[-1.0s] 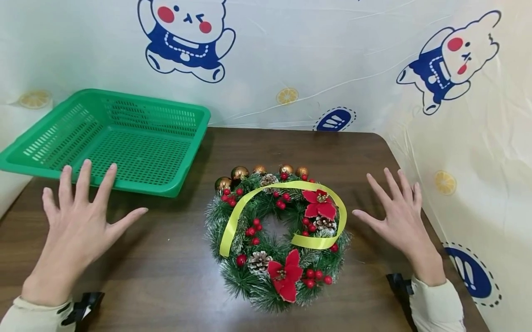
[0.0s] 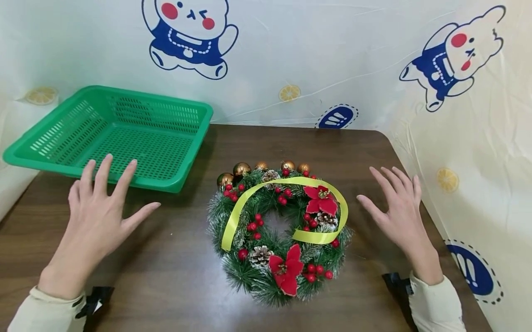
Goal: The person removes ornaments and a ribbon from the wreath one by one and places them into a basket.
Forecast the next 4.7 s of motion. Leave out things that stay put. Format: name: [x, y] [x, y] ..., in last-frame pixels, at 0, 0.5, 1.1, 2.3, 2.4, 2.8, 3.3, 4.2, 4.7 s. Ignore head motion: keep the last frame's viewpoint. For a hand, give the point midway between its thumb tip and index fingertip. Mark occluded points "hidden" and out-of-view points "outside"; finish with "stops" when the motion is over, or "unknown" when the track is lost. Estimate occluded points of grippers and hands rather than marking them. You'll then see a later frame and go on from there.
left hand: [138, 186] [154, 191] [172, 195] [214, 179] [217, 173] [218, 169] [222, 171] [215, 168] [212, 165]
right hand: [357, 186] [354, 190] [344, 199] [329, 211] [328, 212] [334, 203] [332, 207] [326, 210] [326, 211]

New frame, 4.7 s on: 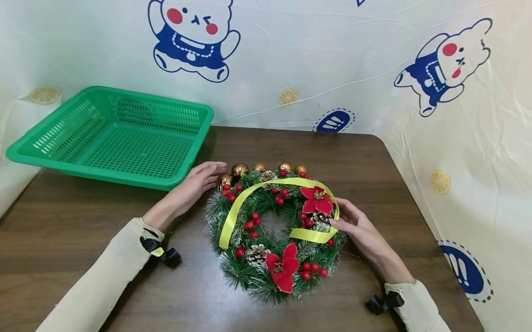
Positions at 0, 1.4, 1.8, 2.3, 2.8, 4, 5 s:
shiny gold ball ornament: [224, 181] [225, 180] [226, 175] [223, 172] [218, 170] [204, 171] [180, 143]
left hand: [212, 165] [221, 179] [223, 171] [220, 167] [216, 164] [205, 169] [169, 133]

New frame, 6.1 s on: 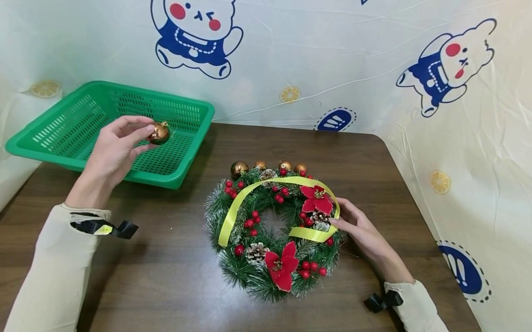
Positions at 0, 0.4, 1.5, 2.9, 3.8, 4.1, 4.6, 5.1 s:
shiny gold ball ornament: [159, 133] [100, 161] stops
left hand: [143, 124] [141, 125] [147, 124] [216, 138] [228, 151] [226, 153] [223, 157] [229, 161]

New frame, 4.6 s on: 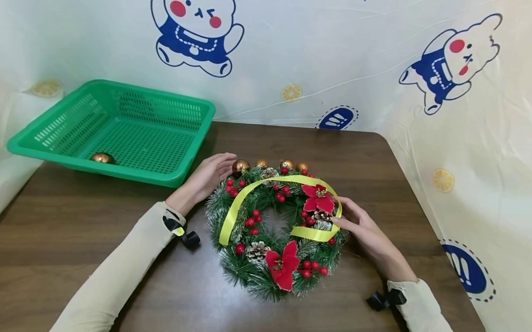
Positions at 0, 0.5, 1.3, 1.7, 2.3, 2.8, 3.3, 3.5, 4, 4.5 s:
shiny gold ball ornament: [241, 168] [240, 168] [238, 166] [238, 163] [240, 162] [240, 161] [238, 158] [238, 157] [234, 151] [223, 139]
left hand: [224, 155] [230, 160] [230, 160] [231, 158] [234, 156] [234, 154] [233, 150] [232, 149] [228, 143] [213, 129]

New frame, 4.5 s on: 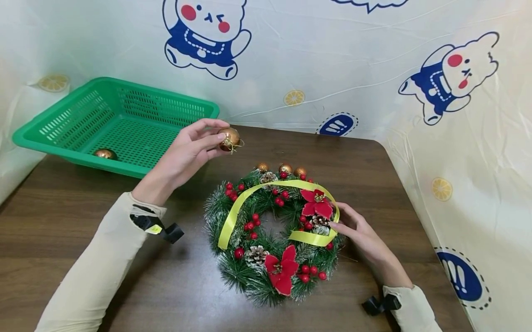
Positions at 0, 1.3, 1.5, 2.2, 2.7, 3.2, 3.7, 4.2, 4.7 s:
shiny gold ball ornament: [229, 139] [184, 121] [177, 121] [168, 134] [176, 166] stops
left hand: [218, 130] [170, 112] [162, 112] [157, 115] [155, 114] [156, 115] [168, 117] [187, 126] [203, 135]

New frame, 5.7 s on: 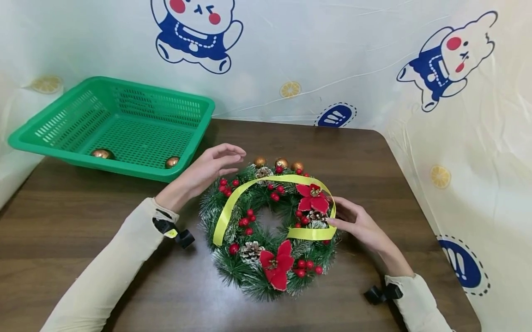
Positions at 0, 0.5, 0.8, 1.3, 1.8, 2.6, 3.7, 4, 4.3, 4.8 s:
small matte gold ball ornament: [260, 163] [260, 163] [260, 163] [260, 163] [247, 171] [241, 172] [240, 164] [240, 162] [241, 158] [240, 155]
green Christmas wreath: [269, 228] [270, 228] [273, 235] [273, 238] [277, 230] stops
left hand: [234, 155] [240, 164] [238, 166] [232, 163] [240, 160] [236, 165] [236, 159] [237, 156] [236, 153] [234, 148]
right hand: [319, 210] [319, 209] [323, 207] [321, 207] [320, 195] [323, 196] stops

